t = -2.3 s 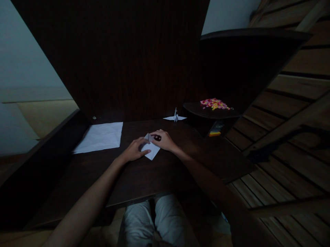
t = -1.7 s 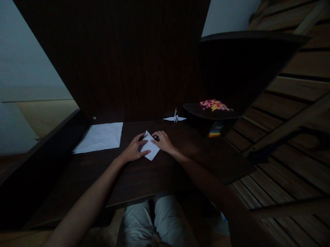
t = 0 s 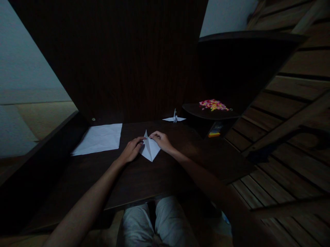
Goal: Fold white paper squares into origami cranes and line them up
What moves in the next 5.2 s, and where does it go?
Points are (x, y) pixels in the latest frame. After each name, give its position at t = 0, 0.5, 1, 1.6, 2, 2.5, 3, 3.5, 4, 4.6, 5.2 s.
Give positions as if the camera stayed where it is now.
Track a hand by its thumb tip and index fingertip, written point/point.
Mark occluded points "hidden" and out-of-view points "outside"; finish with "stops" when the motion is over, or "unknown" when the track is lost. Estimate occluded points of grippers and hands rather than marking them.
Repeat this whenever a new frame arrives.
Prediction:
partly folded white origami paper: (150, 147) (148, 140) (146, 142) (148, 144) stops
left hand: (142, 143)/(147, 140) (143, 139)/(140, 135) (144, 142)/(140, 136) (144, 142)/(140, 134) (142, 143)/(143, 142) (145, 158)/(145, 144) (143, 154)/(145, 145) (141, 155)/(145, 145) (141, 154)/(145, 145) (140, 155)/(144, 144) (142, 155)/(144, 143)
right hand: (151, 136)/(150, 137) (157, 129)/(153, 131) (149, 140)/(150, 134) (150, 141)/(151, 135) (153, 141)/(152, 139) (153, 143)/(148, 143) (153, 144)/(147, 143) (155, 154)/(147, 145) (155, 153)/(147, 145) (151, 150)/(147, 145) (152, 146)/(147, 141)

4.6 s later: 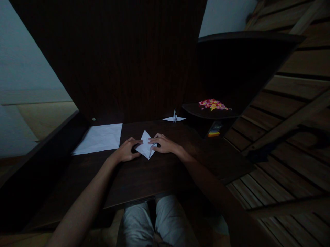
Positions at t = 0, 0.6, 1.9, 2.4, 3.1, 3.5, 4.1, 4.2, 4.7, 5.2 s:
left hand: (140, 154)/(144, 144) (142, 154)/(144, 143) (142, 142)/(141, 136) (136, 143)/(141, 137) (142, 143)/(142, 137) (144, 142)/(144, 136) (142, 142)/(142, 138) (141, 143)/(143, 142) (142, 145)/(147, 146) (145, 146)/(145, 144)
right hand: (151, 149)/(147, 144) (152, 146)/(147, 141) (150, 145)/(146, 142) (150, 145)/(146, 142) (149, 146)/(146, 142) (150, 145)/(146, 141) (148, 151)/(148, 141) (148, 151)/(147, 142) (148, 144)/(148, 142) (147, 144)/(148, 135)

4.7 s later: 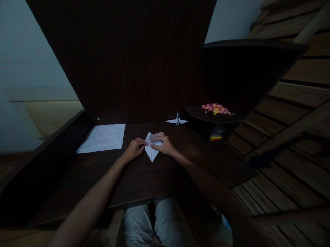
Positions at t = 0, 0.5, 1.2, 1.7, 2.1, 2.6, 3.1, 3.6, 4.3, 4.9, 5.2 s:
left hand: (145, 146)/(149, 147) (148, 147)/(148, 145) (150, 146)/(150, 145) (147, 144)/(148, 142) (149, 148)/(152, 146) (149, 148)/(151, 145) (149, 148)/(150, 139) (149, 148)/(150, 143) (150, 149)/(154, 144) (151, 150)/(154, 147) (151, 149)/(152, 146)
right hand: (150, 146)/(151, 144) (149, 145)/(151, 136) (152, 139)/(151, 135) (158, 142)/(156, 137) (157, 142)/(156, 141) (159, 138)/(156, 142) (155, 144)/(154, 143) (154, 145)/(152, 144) (154, 139)/(152, 138) (155, 139)/(150, 139) (156, 142)/(152, 138)

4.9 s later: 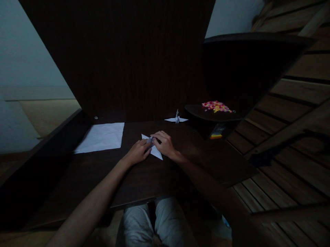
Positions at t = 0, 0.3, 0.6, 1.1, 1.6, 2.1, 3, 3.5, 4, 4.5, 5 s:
partly folded white origami paper: (153, 147) (153, 146) (152, 146) (151, 148) (151, 149) (151, 146) (151, 149) (151, 148) (151, 149) (146, 143) (146, 141)
left hand: (151, 149)/(153, 146) (150, 149)/(151, 145) (148, 147)/(149, 146) (148, 148)/(152, 148) (148, 149)/(154, 148) (148, 148)/(151, 145) (151, 152)/(150, 140) (151, 151)/(151, 139) (153, 152)/(151, 139) (138, 148)/(149, 142) (136, 146)/(145, 143)
right hand: (154, 138)/(150, 138) (156, 141)/(151, 137) (154, 142)/(153, 142) (151, 141)/(151, 142) (149, 140)/(148, 140) (152, 139)/(152, 134) (151, 144)/(149, 136) (150, 144)/(148, 136) (150, 143)/(148, 136) (154, 140)/(151, 134) (158, 139)/(156, 138)

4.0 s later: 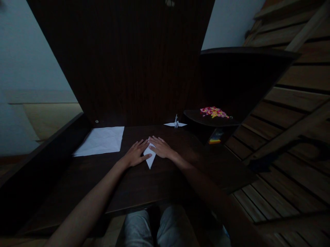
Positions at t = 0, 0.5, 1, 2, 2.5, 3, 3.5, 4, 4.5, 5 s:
partly folded white origami paper: (150, 153) (145, 147) stops
left hand: (152, 156)/(151, 143) (137, 152)/(148, 147) (135, 150)/(144, 147) (146, 147)/(147, 145) (146, 148)/(146, 140) (146, 149)/(145, 151) (144, 147)/(147, 141) (139, 147)/(145, 143) (144, 147)/(146, 147) (144, 147)/(145, 138)
right hand: (149, 147)/(147, 141) (154, 144)/(151, 139) (157, 144)/(155, 142) (155, 145)/(152, 145) (153, 148)/(153, 145) (151, 148)/(149, 146) (148, 148)/(147, 145) (149, 147)/(147, 142) (147, 141)/(146, 140) (148, 142)/(145, 142)

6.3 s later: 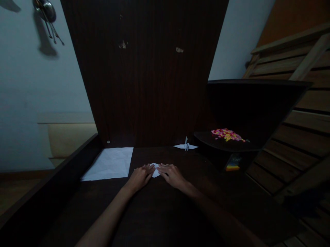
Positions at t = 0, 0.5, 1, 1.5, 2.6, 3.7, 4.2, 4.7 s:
left hand: (152, 174)/(158, 169) (156, 179)/(158, 169) (156, 174)/(160, 170) (150, 173)/(159, 167) (154, 173)/(156, 166) (155, 173)/(157, 165) (157, 176)/(158, 175) (156, 181)/(158, 176)
right hand: (160, 173)/(154, 169) (160, 174)/(155, 171) (160, 176)/(155, 169) (160, 170)/(156, 169) (160, 168)/(157, 167) (160, 170)/(156, 164) (164, 173)/(156, 173) (161, 182)/(156, 176)

